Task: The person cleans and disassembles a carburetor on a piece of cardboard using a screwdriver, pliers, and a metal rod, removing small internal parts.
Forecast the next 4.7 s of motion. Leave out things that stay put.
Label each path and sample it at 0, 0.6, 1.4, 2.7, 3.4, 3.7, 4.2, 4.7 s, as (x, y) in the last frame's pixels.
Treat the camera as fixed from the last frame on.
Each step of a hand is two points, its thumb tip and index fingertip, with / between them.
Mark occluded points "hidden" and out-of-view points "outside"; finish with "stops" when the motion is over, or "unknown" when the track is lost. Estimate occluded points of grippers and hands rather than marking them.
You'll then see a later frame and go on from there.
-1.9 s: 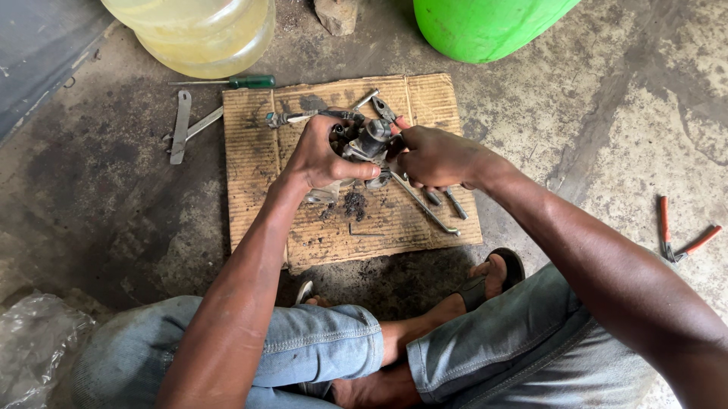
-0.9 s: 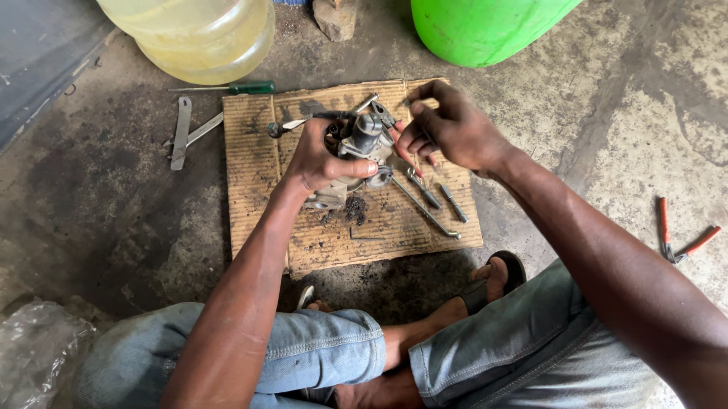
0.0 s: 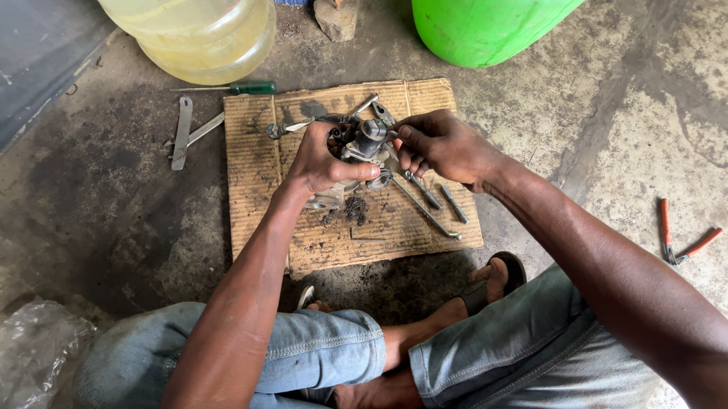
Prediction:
metal carburetor body with cable: (347, 168) (347, 170) (345, 181) (341, 170) (343, 167) (344, 164) (354, 150) (356, 151)
L-shaped hex key: (392, 134) (397, 141) (400, 153) (393, 139) (395, 139) (394, 137) (403, 159) (404, 153)
left hand: (368, 175)/(367, 150) (367, 176)/(362, 156) (355, 182)/(356, 157) (358, 171)/(357, 147) (361, 174)/(358, 152) (364, 172)/(358, 153) (375, 164)/(356, 118) (371, 173)/(349, 125)
right hand: (402, 128)/(395, 148) (402, 153)/(393, 150) (433, 170)/(397, 145) (408, 153)/(397, 136) (397, 152)/(393, 136) (397, 151)/(394, 135) (391, 144)/(395, 137) (398, 171)/(388, 144)

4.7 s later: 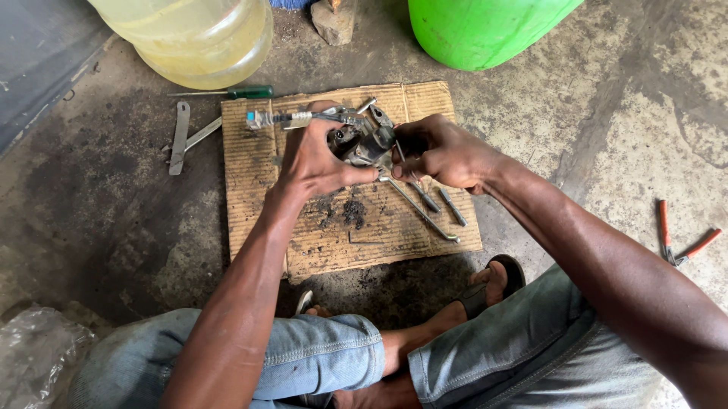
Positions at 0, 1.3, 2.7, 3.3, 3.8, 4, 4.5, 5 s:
metal carburetor body with cable: (353, 153) (357, 210) (339, 169) (347, 152) (348, 152) (341, 184) (349, 197) (342, 182)
L-shaped hex key: (400, 155) (379, 171) (390, 135) (393, 138) (399, 146) (389, 146) (394, 141) (389, 133)
black cylindrical solenoid valve: (377, 141) (358, 164) (362, 133) (371, 137) (370, 138) (356, 141) (363, 159) (359, 141)
left hand: (368, 175)/(345, 127) (342, 190)/(382, 169) (356, 170)/(353, 147) (363, 169)/(349, 153) (365, 170)/(344, 143) (340, 183)/(368, 157) (344, 190)/(363, 167) (354, 177)/(359, 152)
right hand: (395, 173)/(384, 146) (389, 171)/(391, 171) (392, 151)/(392, 153) (390, 156)/(395, 161) (421, 165)/(402, 160) (417, 160)/(394, 156) (425, 133)/(389, 134) (405, 103)/(405, 115)

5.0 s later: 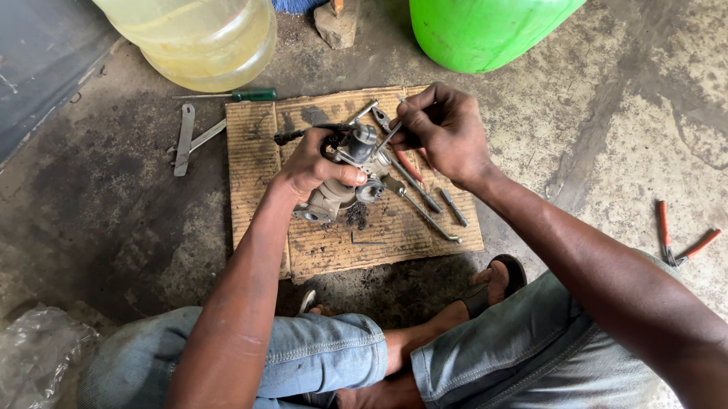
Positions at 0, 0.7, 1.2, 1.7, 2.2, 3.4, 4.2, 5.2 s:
metal carburetor body with cable: (344, 184) (344, 186) (346, 192) (353, 205) (352, 193) (356, 197) (355, 202) (355, 206)
L-shaped hex key: (390, 135) (409, 118) (406, 148) (376, 156) (398, 121) (397, 145) (404, 161) (406, 153)
black cylindrical solenoid valve: (361, 143) (377, 152) (384, 158) (354, 160) (374, 136) (377, 149) (383, 161) (385, 162)
left hand: (355, 179)/(360, 153) (370, 186)/(366, 160) (373, 192)/(371, 168) (337, 187)/(367, 177) (373, 173)/(368, 152) (362, 180)/(382, 163) (367, 188)/(385, 175) (371, 192)/(380, 179)
right hand: (406, 105)/(406, 117) (410, 124)/(416, 127) (406, 125)/(405, 122) (403, 123)/(380, 138) (424, 88)/(406, 87) (404, 95)/(390, 112) (422, 132)/(398, 142) (409, 136)/(408, 133)

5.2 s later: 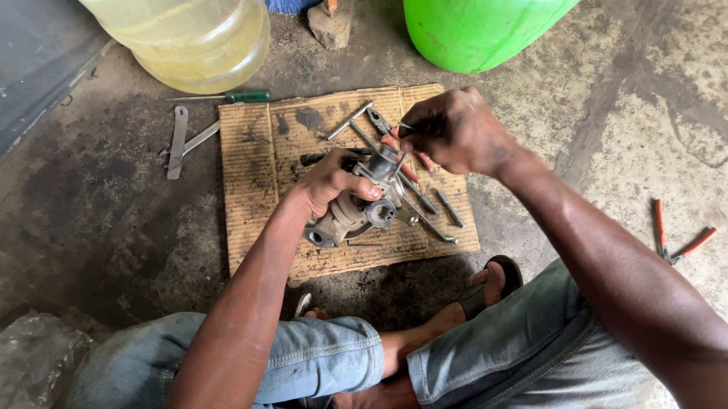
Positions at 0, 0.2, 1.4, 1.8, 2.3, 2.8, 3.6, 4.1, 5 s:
metal carburetor body with cable: (353, 207) (357, 207) (361, 203) (355, 195) (358, 201) (354, 196) (350, 198) (349, 200) (337, 199)
L-shaped hex key: (403, 153) (401, 148) (403, 125) (383, 142) (404, 129) (395, 135) hidden hidden hidden
black cylindrical solenoid valve: (382, 162) (375, 156) (373, 155) (362, 142) (375, 150) (368, 142) (369, 146) (372, 150) (372, 161)
left hand: (368, 193)/(377, 179) (359, 185)/(379, 177) (357, 184)/(386, 161) (351, 169)/(373, 156) (358, 181)/(386, 155) (357, 170)/(377, 150) (362, 172)/(375, 164) (362, 178)/(375, 166) (372, 194)/(336, 152)
right hand: (406, 136)/(404, 134) (421, 123)/(405, 130) (409, 89)/(390, 108) (399, 121)/(392, 112) (420, 84)/(392, 102) (407, 104)/(408, 63) (390, 162)/(387, 155) (391, 163)/(391, 161) (449, 141)/(454, 124)

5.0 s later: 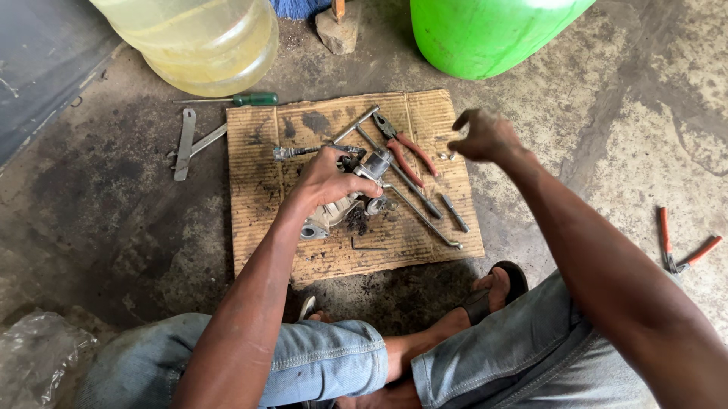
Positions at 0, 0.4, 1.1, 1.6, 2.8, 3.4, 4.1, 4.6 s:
metal carburetor body with cable: (341, 202) (343, 205) (345, 183) (356, 161) (349, 183) (349, 178) (349, 181) (353, 182)
black cylindrical solenoid valve: (377, 165) (381, 172) (443, 133) (461, 141) (451, 143) (460, 149) hidden hidden
left hand: (376, 197)/(340, 155) (377, 203)/(365, 187) (356, 196)/(355, 166) (365, 177)/(349, 108) (348, 226)/(366, 145) (350, 211)/(345, 124) (352, 218)/(349, 132) (352, 220)/(358, 143)
right hand: (452, 146)/(458, 129) (390, 177)/(387, 167) (446, 131)/(441, 134) (468, 145)/(460, 132) (456, 150)/(460, 135) (465, 169)/(480, 134) (447, 171)/(440, 168) (426, 150)/(423, 138)

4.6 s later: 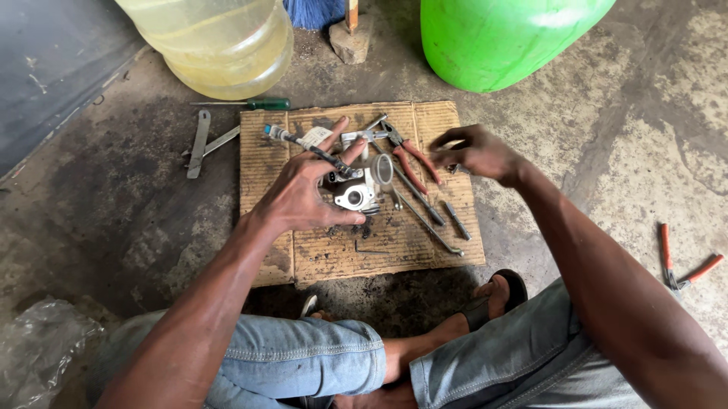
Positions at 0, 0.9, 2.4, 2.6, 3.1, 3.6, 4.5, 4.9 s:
L-shaped hex key: hidden (413, 154) hidden hidden hidden (406, 186) (406, 186) hidden
T-handle socket wrench: (402, 178) (402, 178) (402, 178) (402, 178) (402, 178) (402, 178) (397, 163) (321, 146)
left hand: (356, 221)/(364, 147) (356, 219)/(349, 131) (321, 255)/(323, 203) (330, 226)/(330, 196) (369, 192)/(362, 160) (353, 194)/(356, 156) (357, 188)/(351, 178) (362, 156)/(343, 186)
right hand: (430, 156)/(429, 145) (403, 169)/(393, 153) (376, 166)/(386, 186) (370, 174)/(384, 188) (415, 168)/(406, 162) (433, 188)/(439, 184) (427, 173)/(424, 178) (374, 190)/(367, 191)

